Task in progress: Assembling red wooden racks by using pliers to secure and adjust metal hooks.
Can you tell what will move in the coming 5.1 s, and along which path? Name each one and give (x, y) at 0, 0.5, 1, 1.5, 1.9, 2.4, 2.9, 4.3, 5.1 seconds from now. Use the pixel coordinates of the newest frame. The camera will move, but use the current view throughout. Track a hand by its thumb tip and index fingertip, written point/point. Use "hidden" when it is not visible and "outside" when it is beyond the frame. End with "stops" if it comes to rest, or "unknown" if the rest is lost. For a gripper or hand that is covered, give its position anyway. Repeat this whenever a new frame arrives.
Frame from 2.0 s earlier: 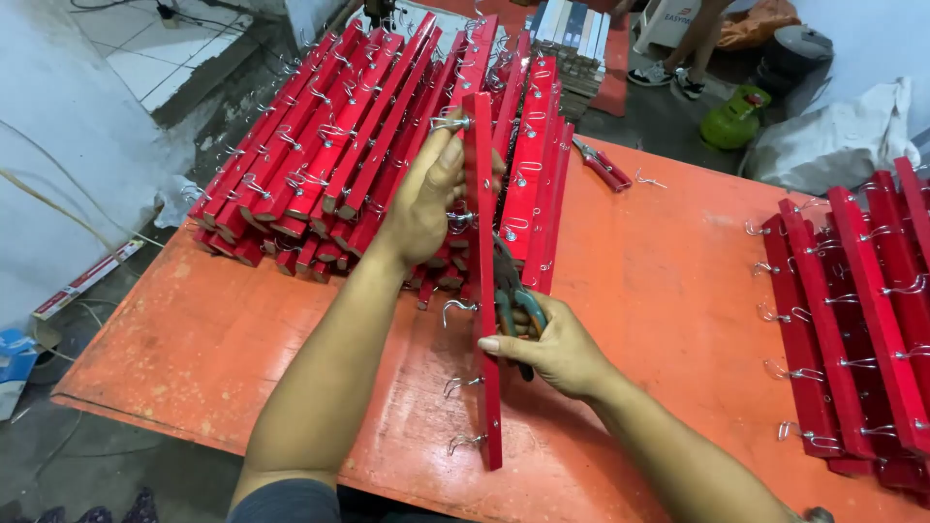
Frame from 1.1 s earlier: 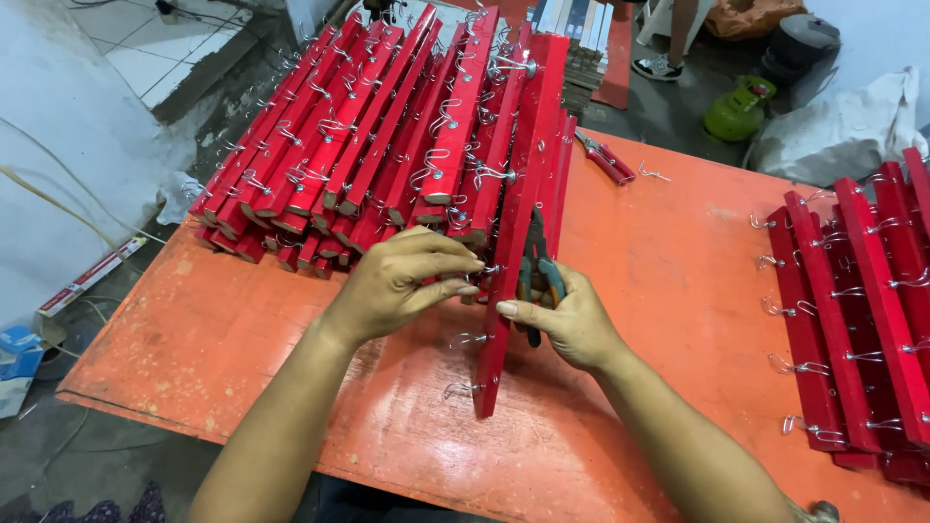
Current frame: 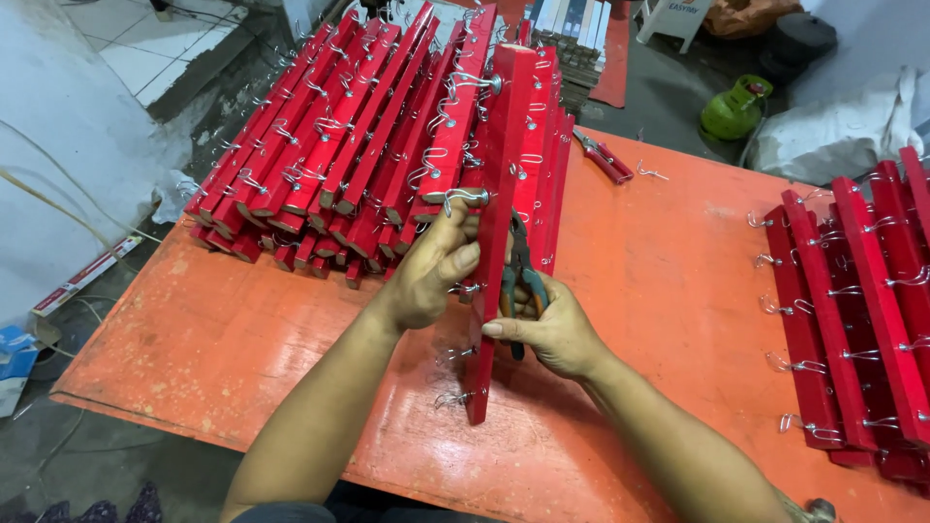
red wooden rack with metal hooks: (496, 244) (484, 245) (474, 246) (480, 249) (471, 249) (464, 249) (457, 232) (556, 225) (533, 259)
teal-handled pliers: (520, 276) (525, 279) (558, 307) (554, 308) (548, 313) (506, 350) (529, 318) (611, 216) (577, 248)
left hand: (476, 253)/(501, 203) (501, 256)/(511, 200) (492, 258)/(506, 212) (511, 276)/(518, 210) (501, 272)/(508, 210) (493, 265)/(494, 211) (451, 205)/(477, 196) (451, 254)/(458, 277) (494, 227)/(486, 182)
right hand: (475, 327)/(494, 294) (501, 324)/(510, 302) (570, 316)/(547, 325) (561, 313)/(561, 336) (544, 298)/(558, 342) (516, 316)/(502, 402) (513, 327)/(514, 340) (604, 242)/(579, 225) (538, 256)/(532, 245)

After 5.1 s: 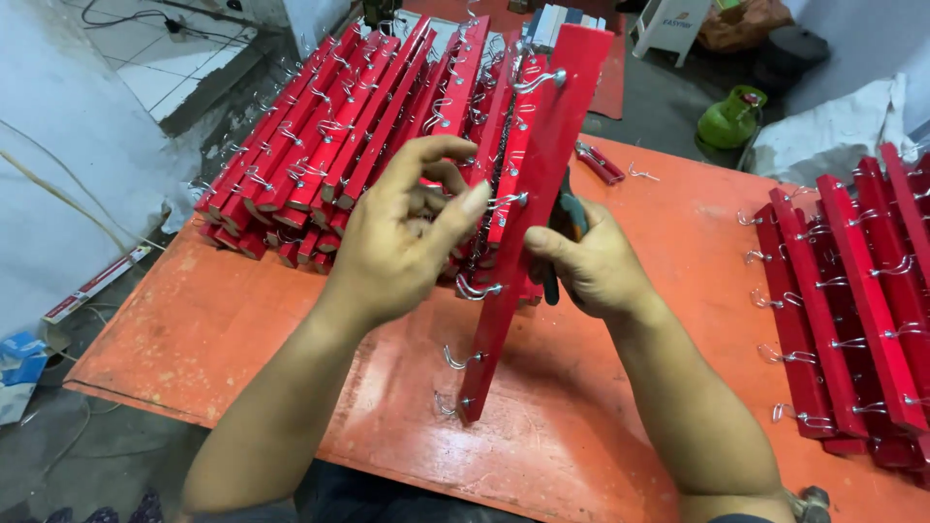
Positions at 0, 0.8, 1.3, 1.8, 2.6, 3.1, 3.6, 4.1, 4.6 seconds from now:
red wooden rack with metal hooks: (523, 237) (496, 227) (444, 218) (448, 216) (443, 213) (448, 211) (484, 214) (488, 215) (475, 214)
teal-handled pliers: (564, 225) (535, 213) (544, 216) (545, 224) (517, 245) (493, 247) (516, 225) stops
left hand: (482, 194)/(475, 157) (490, 234)/(496, 178) (459, 225)/(456, 164) (482, 225)/(466, 178) (467, 218)/(461, 165) (481, 203)/(467, 149) (491, 166)/(463, 102) (414, 30)/(425, 68) (401, 43)/(441, 44)
right hand: (526, 232)/(523, 226) (474, 245)/(498, 231) (551, 232)/(548, 246) (560, 240)/(537, 235) (521, 221)/(535, 295) (483, 241)/(482, 283) (471, 269)/(488, 243) (469, 270)/(495, 254) (463, 272)/(481, 252)

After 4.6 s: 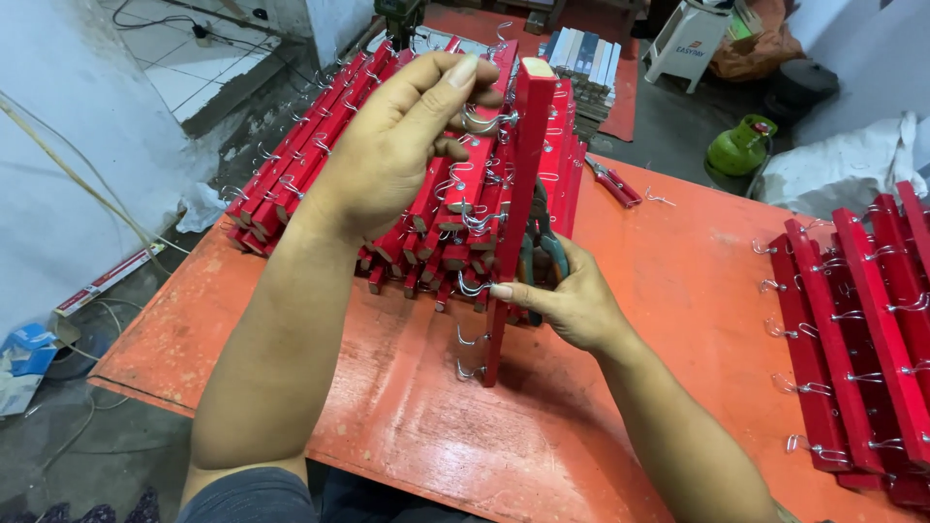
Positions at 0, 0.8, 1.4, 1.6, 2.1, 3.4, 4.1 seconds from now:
red wooden rack with metal hooks: (513, 235) (486, 234) (486, 231) (489, 232) (476, 227) (468, 233) (447, 141)
teal-handled pliers: (542, 244) (517, 239) (591, 169) (598, 164) (566, 159) (525, 252) (473, 76)
left hand: (464, 75)/(496, 76) (498, 136)/(515, 77) (523, 162)/(511, 97) (525, 166)/(514, 98) (505, 137)/(493, 82) (372, 73)/(380, 33) (471, 191)/(436, 132)
right hand: (493, 290)/(510, 270) (479, 290)/(485, 251) (609, 193)/(602, 196) (613, 183)/(624, 208) (567, 125)/(600, 212) (511, 309)/(547, 294) (446, 138)/(468, 117)

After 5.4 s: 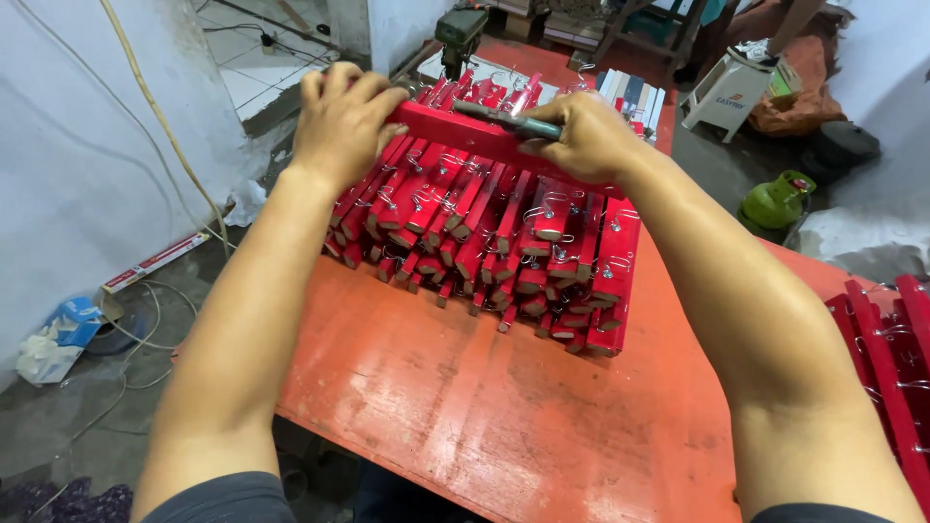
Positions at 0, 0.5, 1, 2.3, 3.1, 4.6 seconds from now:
red wooden rack with metal hooks: (472, 135) (444, 131) (446, 81) (465, 116) hidden hidden
teal-handled pliers: (520, 123) (502, 111) (602, 54) (615, 140) outside outside
left hand: (405, 132)/(405, 93) (393, 148)/(372, 135) (407, 121)/(392, 125) (467, 123)/(446, 106) outside/(928, 339) outside
right hand: (533, 148)/(511, 129) (527, 120)/(515, 109) (586, 74)/(590, 81) (601, 162)/(605, 158) outside outside

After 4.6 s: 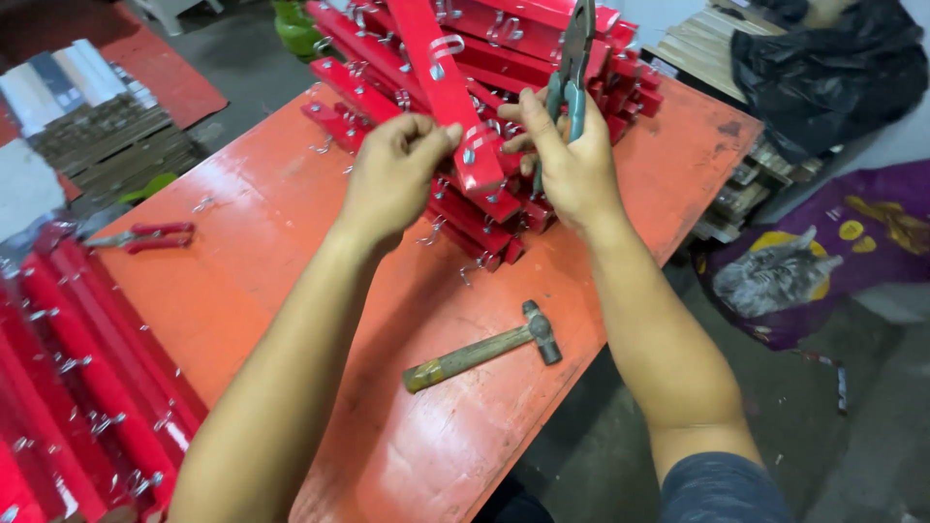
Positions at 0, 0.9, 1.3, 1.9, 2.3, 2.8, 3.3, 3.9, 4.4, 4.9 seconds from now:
red wooden rack with metal hooks: (440, 73) (194, 350) (83, 474) outside outside outside outside outside outside outside
teal-handled pliers: (570, 80) (198, 272) (53, 439) outside outside outside outside outside outside outside
left hand: (458, 129)/(438, 156) (240, 507)/(265, 474) outside outside outside unknown
right hand: (527, 98)/(531, 103) (151, 280)/(159, 288) (10, 500)/(37, 459) outside outside outside outside outside outside outside

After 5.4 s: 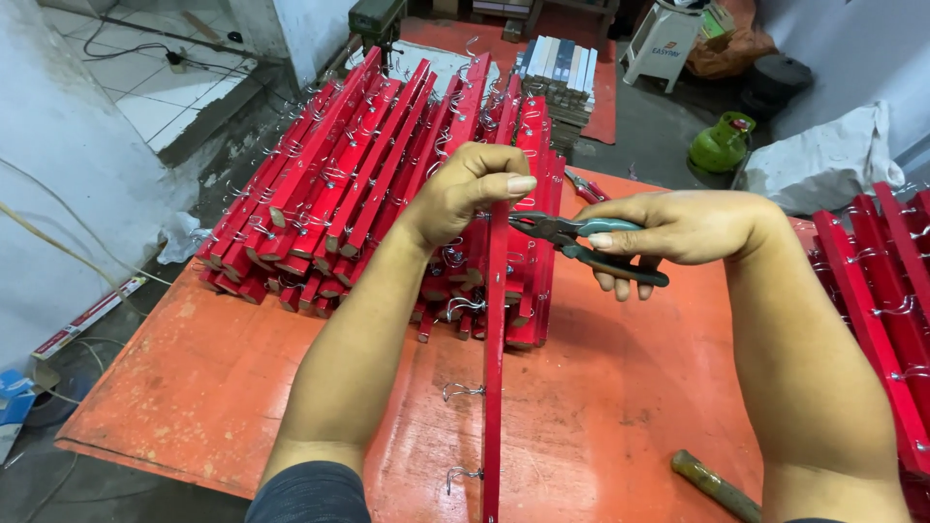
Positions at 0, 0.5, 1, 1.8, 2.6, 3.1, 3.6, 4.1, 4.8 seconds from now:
red wooden rack with metal hooks: (494, 366) (482, 362) (487, 360) (511, 308) (493, 308) (478, 315) (485, 321) (476, 320) (479, 311)
teal-handled pliers: (584, 241) (535, 280) (517, 290) (548, 264) (529, 264) (552, 275) (566, 288) (559, 291) (508, 321)
left hand: (528, 182)/(501, 203) (504, 180)/(498, 200) (504, 171)/(502, 195) (452, 188)/(502, 177) (488, 197)/(517, 177) (501, 232)/(511, 171) (513, 243)/(522, 178) (501, 240)/(510, 185) (496, 222)/(500, 180)
right hand: (598, 239)/(571, 253) (555, 256)/(533, 305) (524, 282)/(501, 313) (505, 299)/(519, 270) (491, 313)/(502, 274) (553, 282)/(541, 301) (576, 290)/(551, 304) (560, 281)/(560, 315) (524, 311)/(491, 344)

